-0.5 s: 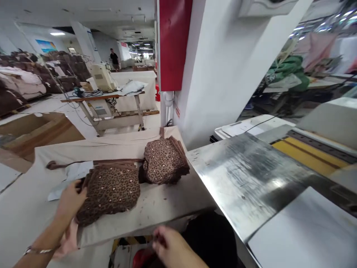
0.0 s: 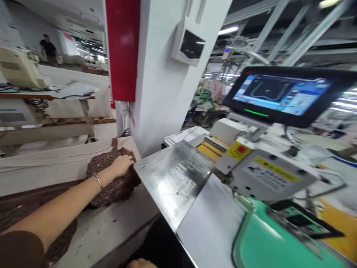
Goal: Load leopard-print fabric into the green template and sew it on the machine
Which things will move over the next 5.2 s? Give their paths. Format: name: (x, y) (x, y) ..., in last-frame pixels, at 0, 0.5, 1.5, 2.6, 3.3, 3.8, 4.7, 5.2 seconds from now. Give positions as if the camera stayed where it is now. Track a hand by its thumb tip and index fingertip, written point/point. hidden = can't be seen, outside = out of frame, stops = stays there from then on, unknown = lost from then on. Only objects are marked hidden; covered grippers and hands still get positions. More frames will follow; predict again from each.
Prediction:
brown leopard-print fabric piece: (110, 175) (123, 182) outside outside outside outside outside (276, 267)
left hand: (139, 164)/(136, 162) (125, 175)/(125, 176) outside outside (247, 241)/(238, 237) (248, 213)/(244, 217) (238, 215)/(238, 210) unknown

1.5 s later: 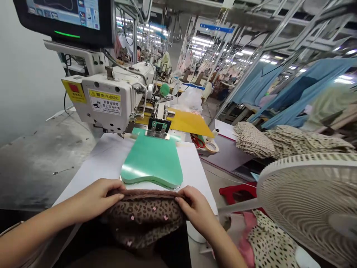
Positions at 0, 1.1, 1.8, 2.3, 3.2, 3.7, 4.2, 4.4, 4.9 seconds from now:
brown leopard-print fabric piece: (146, 217) (147, 214) (148, 193) (148, 173) (150, 165) (152, 161) (153, 167) (152, 169) (151, 165)
left hand: (123, 192)/(123, 198) (122, 188)/(119, 193) (126, 162)/(124, 165) (130, 144)/(133, 148) (130, 150)/(134, 146) unknown
right hand: (179, 197)/(179, 201) (185, 200)/(186, 208) (180, 171)/(180, 174) (176, 149)/(178, 153) (177, 150)/(178, 153) (178, 149)/(179, 150) (178, 148)/(180, 152) stops

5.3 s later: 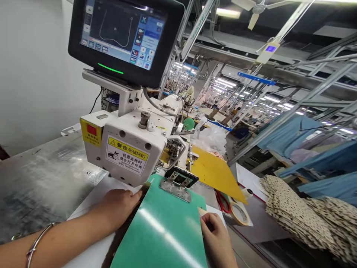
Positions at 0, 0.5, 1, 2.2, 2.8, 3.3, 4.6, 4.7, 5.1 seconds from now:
brown leopard-print fabric piece: (156, 242) (154, 263) (161, 267) (158, 266) (160, 263) (158, 263) outside outside (156, 267)
left hand: (134, 199)/(139, 198) (135, 202)/(127, 208) outside outside outside outside outside outside outside
right hand: (199, 215)/(202, 226) (210, 215)/(214, 227) outside outside outside outside outside outside outside

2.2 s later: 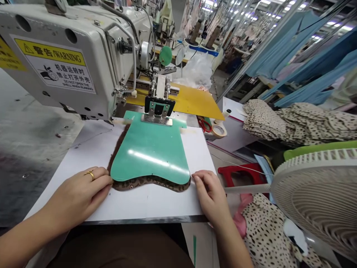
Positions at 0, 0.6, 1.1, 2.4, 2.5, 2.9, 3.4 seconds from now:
left hand: (106, 184)/(109, 186) (103, 185)/(107, 182) (99, 182)/(104, 180) (101, 183)/(112, 176) (100, 183)/(112, 176) (101, 185)/(112, 175) (100, 175)/(112, 164)
right hand: (197, 176)/(192, 178) (192, 181)/(193, 186) (190, 182)/(188, 186) (189, 181)/(190, 186) (189, 180)/(191, 185) (195, 178)/(194, 182) (195, 177)/(192, 180)

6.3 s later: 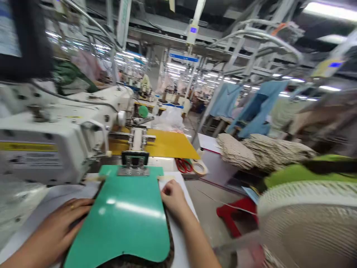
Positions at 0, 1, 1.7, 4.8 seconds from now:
brown leopard-print fabric piece: (126, 227) (123, 236) (126, 237) (100, 267)
right hand: (162, 193)/(162, 197) (165, 184)/(170, 189) (162, 189)/(163, 192) outside

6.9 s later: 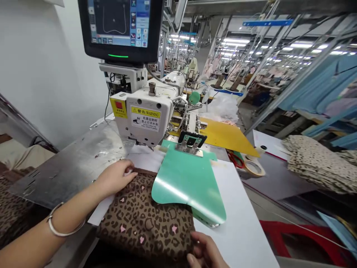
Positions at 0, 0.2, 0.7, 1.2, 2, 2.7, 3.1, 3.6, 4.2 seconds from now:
brown leopard-print fabric piece: (146, 217) (144, 218) (146, 218) (151, 216) (154, 217) (152, 212) (154, 214) (145, 206) (146, 204)
left hand: (134, 171)/(131, 170) (134, 168)/(131, 169) (132, 195)/(141, 176) (135, 203)/(144, 179) (120, 219)/(131, 193) (127, 217)/(138, 194) (126, 219)/(139, 197) (159, 232)/(172, 232) (159, 238)/(178, 240)

